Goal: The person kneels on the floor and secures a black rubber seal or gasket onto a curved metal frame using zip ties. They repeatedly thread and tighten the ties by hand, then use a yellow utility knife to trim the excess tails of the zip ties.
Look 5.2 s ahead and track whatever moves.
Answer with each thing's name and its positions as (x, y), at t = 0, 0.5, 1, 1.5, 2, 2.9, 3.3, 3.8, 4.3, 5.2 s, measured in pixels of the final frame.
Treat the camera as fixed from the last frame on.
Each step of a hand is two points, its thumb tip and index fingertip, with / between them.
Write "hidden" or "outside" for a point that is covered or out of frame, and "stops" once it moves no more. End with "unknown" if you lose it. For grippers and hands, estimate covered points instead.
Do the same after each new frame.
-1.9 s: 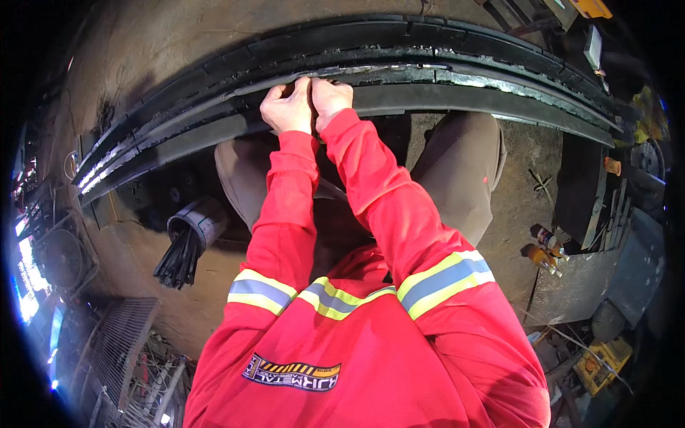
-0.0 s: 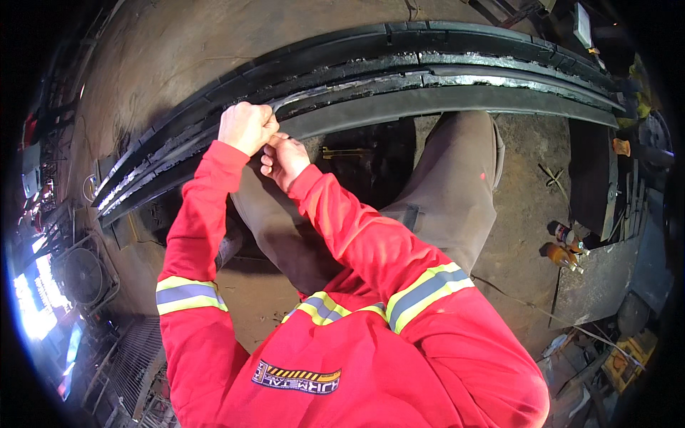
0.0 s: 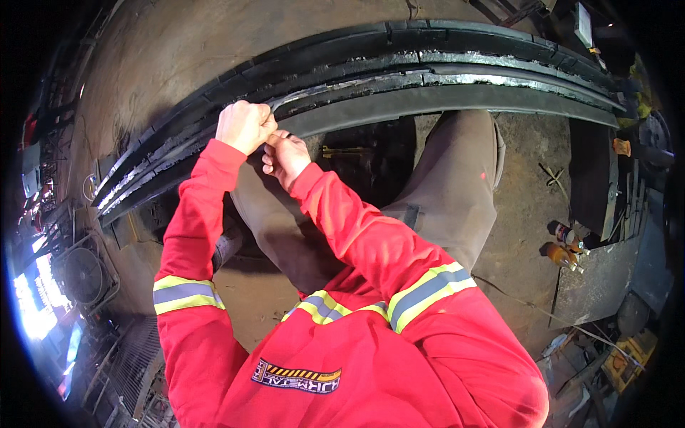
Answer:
black rubber strip: (272, 124) (287, 96) (278, 105) (273, 109) (275, 106) (283, 99) (285, 95) (282, 93) (282, 97) (274, 99)
left hand: (270, 117)/(254, 125) (294, 166)/(279, 156) (279, 126)/(266, 116) (280, 111)/(271, 105) (279, 108)/(271, 108) (279, 103)/(276, 101) (280, 102)/(274, 100) (278, 98)/(271, 101) (277, 104)/(269, 105) (279, 108)/(271, 111)
right hand: (265, 136)/(267, 140) (294, 105)/(284, 93) (283, 100)/(285, 94) (284, 106)/(287, 100) (285, 105)/(285, 96) (288, 101)/(287, 96) (293, 100)/(291, 95) (287, 101)/(285, 97) (289, 103)/(282, 102) (282, 96)/(273, 98)

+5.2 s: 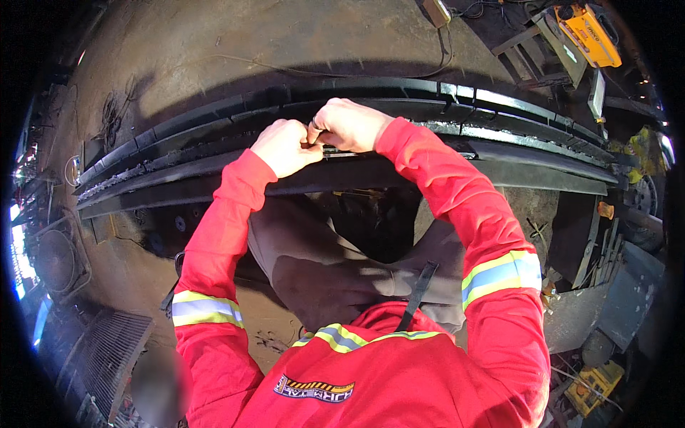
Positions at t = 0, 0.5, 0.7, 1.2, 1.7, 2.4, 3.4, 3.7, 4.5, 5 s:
black rubber strip: (312, 140) (291, 157) (314, 146) (303, 156) (302, 163) (301, 162) (307, 154) (303, 154) (307, 151) (310, 148)
left hand: (317, 152)/(305, 151) (306, 161)/(293, 160) (324, 150)/(295, 151) (307, 155)/(289, 169) (299, 170)/(291, 189) (299, 175)/(293, 188) (330, 212)/(315, 220) (295, 158)/(295, 159) (303, 145)/(300, 145) (305, 137)/(297, 137)
right hand: (323, 140)/(311, 138) (312, 156)/(304, 151) (344, 191)/(331, 176) (325, 179)/(315, 174) (308, 159)/(301, 163) (299, 158)/(299, 165) (311, 149)/(308, 155) (309, 149)/(308, 154) (310, 149)/(311, 151) (316, 142)/(312, 145)

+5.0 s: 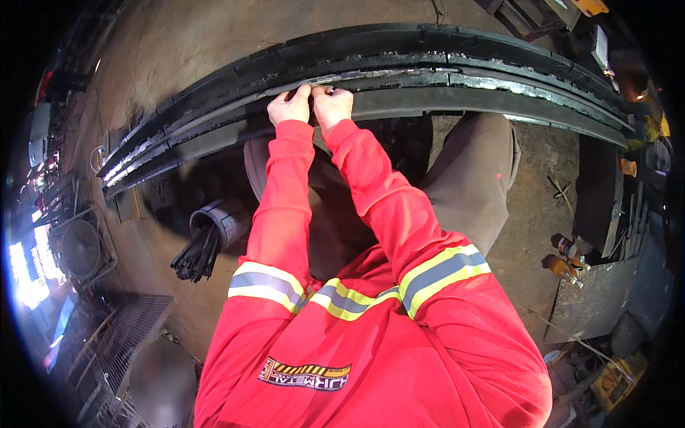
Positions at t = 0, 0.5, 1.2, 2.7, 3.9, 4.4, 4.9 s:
left hand: (304, 84)/(299, 87) (303, 88)/(293, 91) (309, 94)/(302, 100) (314, 95)/(307, 100) (307, 86)/(307, 88) (310, 87)/(306, 89) (313, 84)/(312, 91)

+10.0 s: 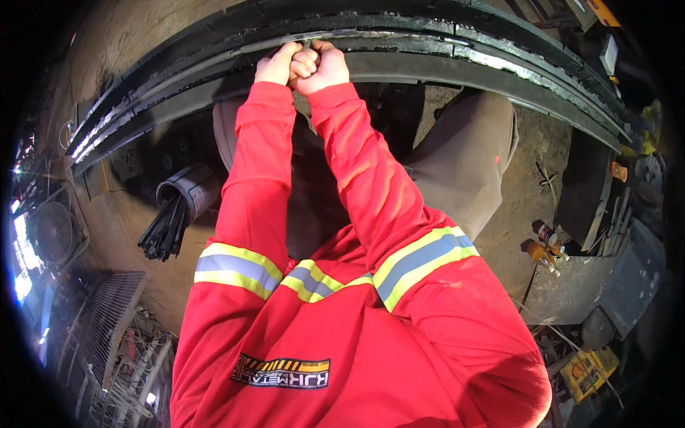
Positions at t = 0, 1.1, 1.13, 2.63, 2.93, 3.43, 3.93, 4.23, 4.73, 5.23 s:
black rubber strip: (305, 46) (305, 46) (305, 46) (270, 54) (261, 56) (255, 55) hidden hidden hidden hidden
left hand: (298, 44)/(300, 51) (297, 41)/(297, 52) (298, 41)/(297, 52) (263, 66)/(263, 54) (254, 72)/(249, 63) (247, 75)/(236, 76) (253, 76)/(248, 91) (233, 73)/(239, 84) (268, 59)/(278, 52) (308, 39)/(317, 25)
right hand: (314, 41)/(318, 54) (318, 39)/(320, 49) (318, 39)/(319, 48) (275, 63)/(278, 65) (265, 72)/(270, 72) (256, 55)/(268, 62) (283, 49)/(301, 58) (292, 44)/(310, 46) (288, 43)/(305, 38) (302, 37)/(310, 28)

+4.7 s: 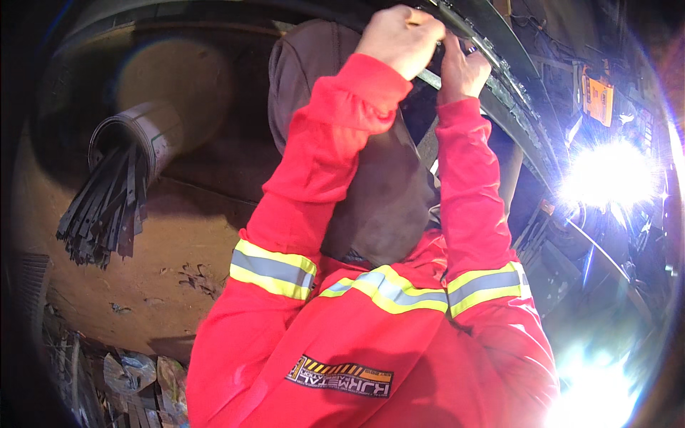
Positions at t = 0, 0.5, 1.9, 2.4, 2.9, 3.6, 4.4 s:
black rubber strip: hidden hidden (429, 41) (447, 43) (453, 35) (438, 13) outside
left hand: (427, 27)/(430, 25) (429, 26)/(437, 18) (434, 17)/(433, 26) (426, 21)/(424, 32) (429, 7)/(428, 12) (440, 24)/outside (417, 7)/(416, 2)
right hand: (444, 27)/(447, 31) (443, 27)/(452, 26) (435, 32)/(436, 38) (441, 39)/(437, 38) (460, 65)/(454, 50) (442, 21)/(439, 13) (430, 9)/(431, 2)

